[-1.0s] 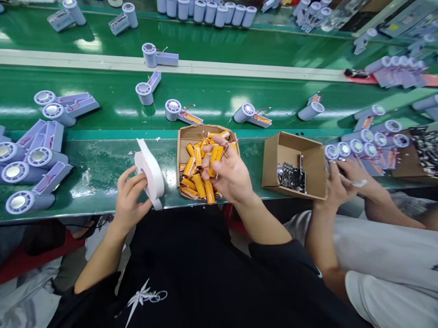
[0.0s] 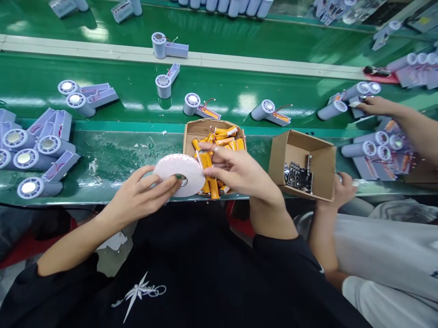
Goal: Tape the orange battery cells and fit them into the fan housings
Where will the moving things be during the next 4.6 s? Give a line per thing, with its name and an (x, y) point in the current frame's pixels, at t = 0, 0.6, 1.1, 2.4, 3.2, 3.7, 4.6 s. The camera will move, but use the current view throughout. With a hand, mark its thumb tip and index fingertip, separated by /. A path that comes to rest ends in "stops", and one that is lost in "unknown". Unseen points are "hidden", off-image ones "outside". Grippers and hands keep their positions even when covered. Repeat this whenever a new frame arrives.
white foam tape roll: (179, 175) (157, 175) (143, 166) stops
orange battery cell: (206, 162) (246, 142) (245, 153) (197, 95) (194, 103) (192, 110) hidden
lavender fan housing: (166, 83) (166, 83) (182, 69) (181, 114) (181, 112) (184, 109) (191, 100)
left hand: (164, 188)/(182, 188) (162, 193)/(168, 186) (177, 100)/(177, 88) (186, 115)/(186, 116) (184, 98)/(183, 99) (189, 96)/(187, 98) (153, 162)/(156, 152)
right hand: (200, 170)/(195, 143) (251, 145)/(261, 129) (242, 159)/(246, 143) (196, 102)/(194, 83) (193, 111)/(188, 99) (193, 117)/(187, 109) (199, 112)/(195, 109)

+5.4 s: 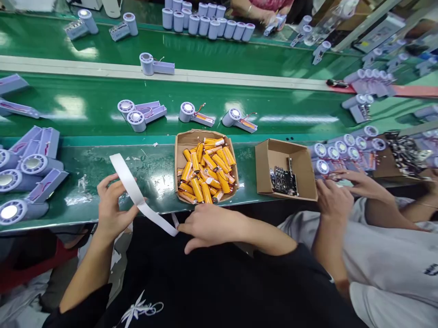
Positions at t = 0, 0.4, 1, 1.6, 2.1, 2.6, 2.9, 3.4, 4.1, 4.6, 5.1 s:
white foam tape roll: (127, 180) (141, 179) (175, 188) (174, 181) (175, 175) (163, 191) (170, 191) (125, 174) (129, 178) stops
orange battery cell: hidden hidden (216, 173) (204, 171) (222, 149) (212, 156) (205, 167) (244, 153) (224, 162) (216, 164) (167, 106)
lavender fan housing: (143, 118) (143, 118) (143, 118) (143, 118) (143, 118) (143, 118) (143, 118) (143, 118) (192, 119) (139, 118) (148, 120)
left hand: (141, 195)/(135, 186) (147, 193)/(144, 186) (161, 200)/(181, 196) (152, 196)/(175, 195) (164, 191)/(179, 188) (156, 205)/(169, 198) (166, 212)/(181, 209) (123, 185)/(129, 170) (181, 126)/(182, 125) (137, 125)/(142, 122) (147, 125)/(150, 122)
right hand: (179, 236)/(179, 233) (213, 184)/(209, 181) (213, 177)/(217, 173) (201, 181)/(196, 167) (209, 157)/(206, 146) (206, 160)/(207, 152) (194, 173)/(199, 165) (235, 156)/(239, 142) (216, 166)/(224, 151) (213, 166)/(222, 154) (167, 119)/(172, 101)

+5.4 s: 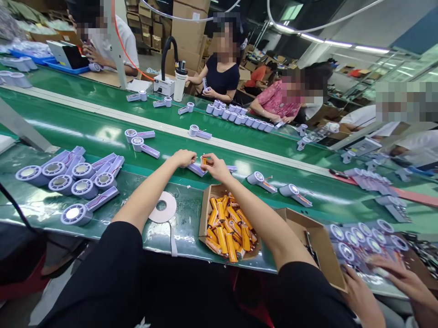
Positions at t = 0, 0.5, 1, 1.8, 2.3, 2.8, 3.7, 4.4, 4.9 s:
white foam tape roll: (162, 207) (162, 207) (162, 207) (183, 212) (179, 210) (191, 221) (227, 278) (171, 219) (171, 219)
orange battery cell: (205, 161) (202, 166) (215, 171) (248, 183) stops
orange battery cell: hidden hidden hidden hidden hidden (227, 214) (315, 207) (263, 233) (260, 236)
lavender fan housing: (193, 167) (197, 169) (200, 169) (246, 180) stops
lavender fan housing: (229, 169) (229, 169) (229, 169) (229, 169) (229, 169) (229, 169) (229, 169) (229, 169) (266, 174)
left hand: (192, 162)/(192, 163) (198, 163)/(198, 162) (201, 162)/(202, 159) (171, 224)/(180, 219) (172, 223)/(182, 215) (174, 230)/(196, 229) (208, 273)/(224, 275) (254, 185)/(255, 175) (238, 175)/(240, 175)
right hand: (200, 166)/(201, 159) (202, 173)/(200, 165) (201, 176)/(199, 171) (187, 265)/(196, 268) (215, 220)/(207, 219) (223, 227)/(220, 210) (295, 211)/(304, 196) (265, 240)/(264, 226) (260, 243)/(259, 224)

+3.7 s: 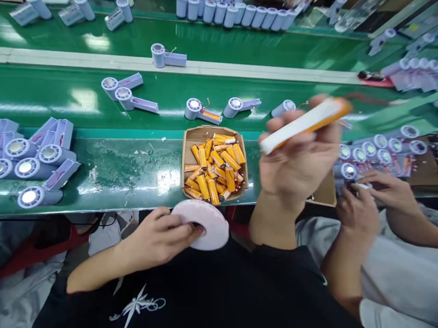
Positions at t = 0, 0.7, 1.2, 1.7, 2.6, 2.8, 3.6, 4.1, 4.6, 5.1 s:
white foam tape roll: (201, 225) (148, 182) stops
orange battery cell: (211, 115) (211, 115) (211, 115) (211, 115) (211, 115) (211, 115) (211, 115) (211, 115) (211, 115) (258, 118)
orange battery cell: (307, 124) (274, 169) (262, 179) (230, 198) (123, 122) (126, 126) (144, 127) (159, 129) (140, 111) (120, 92)
lavender fan housing: (200, 110) (200, 110) (200, 110) (200, 110) (200, 110) (200, 110) (200, 110) (200, 110) (200, 110) (244, 112)
lavender fan housing: (238, 107) (238, 107) (230, 106) (134, 125) (142, 127) (143, 128) (150, 125) (155, 126) (170, 121) (118, 107)
left hand: (182, 225)/(196, 223) (239, 121)/(242, 107) (219, 113)/(223, 113) (138, 134)/(135, 132) (144, 116)/(146, 121) (147, 116)/(149, 120) (154, 113)/(155, 116) (160, 113)/(160, 116) (162, 110)/(161, 112) (114, 98)/(114, 100)
right hand: (274, 139)/(293, 112) (242, 182)/(244, 167) (238, 186)/(241, 165) (223, 193)/(223, 174) (152, 129)/(151, 121) (153, 133)/(150, 125) (152, 122)/(156, 123) (162, 116)/(165, 118) (169, 122)/(176, 121) (255, 118)/(258, 123)

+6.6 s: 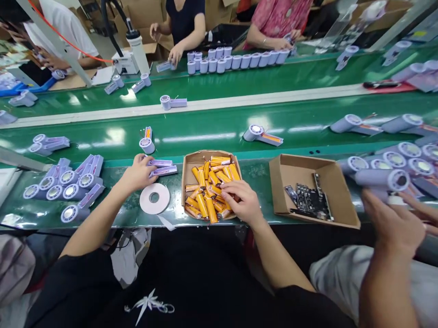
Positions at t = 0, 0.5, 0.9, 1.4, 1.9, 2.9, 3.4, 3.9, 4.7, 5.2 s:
white foam tape roll: (155, 198) (150, 200) (149, 190) (169, 197) (180, 203) (195, 254) (145, 207) stops
orange battery cell: hidden hidden hidden (212, 175) (200, 186) (241, 169) (238, 163) (235, 165) (169, 140) (172, 146)
lavender fan housing: (152, 162) (150, 161) (150, 161) (150, 161) (150, 161) (150, 161) (150, 161) (156, 154) (164, 146) (167, 147)
left hand: (156, 176)/(157, 170) (153, 221)/(153, 207) (151, 206)/(153, 195) (164, 209)/(172, 204) (169, 209)/(182, 208) (182, 242)/(191, 246) (151, 181)/(155, 177) unknown
right hand: (222, 192)/(221, 195) (199, 219)/(196, 208) (179, 235)/(185, 236) (209, 179)/(209, 168) (201, 193)/(201, 185) (229, 175)/(231, 155) (226, 176)/(247, 146) (225, 171)/(242, 145) (169, 148)/(164, 140) (171, 152)/(169, 145)

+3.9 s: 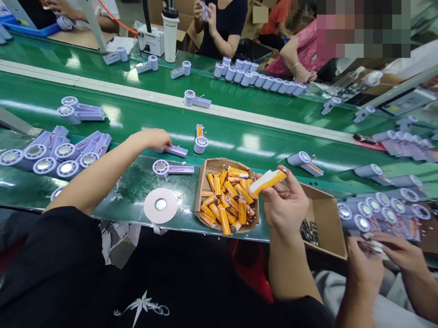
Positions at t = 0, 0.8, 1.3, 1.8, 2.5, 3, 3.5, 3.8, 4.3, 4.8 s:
orange battery cell: (268, 182) (187, 136) (187, 143) hidden hidden (204, 149) (209, 150) (211, 151) (216, 151) hidden
lavender fan housing: (174, 148) (178, 141) (182, 143) (188, 146) (195, 150) (200, 148) (204, 149) (205, 150) (211, 150) (214, 151)
right hand: (258, 186)/(278, 164) (185, 145)/(180, 135) (185, 149)/(182, 142) (183, 146)/(187, 147) (194, 147)/(193, 148) (201, 139)/(199, 141) (203, 139)/(203, 145) (204, 146)/(205, 148) (212, 142)/(210, 144) (215, 150)/(211, 151)

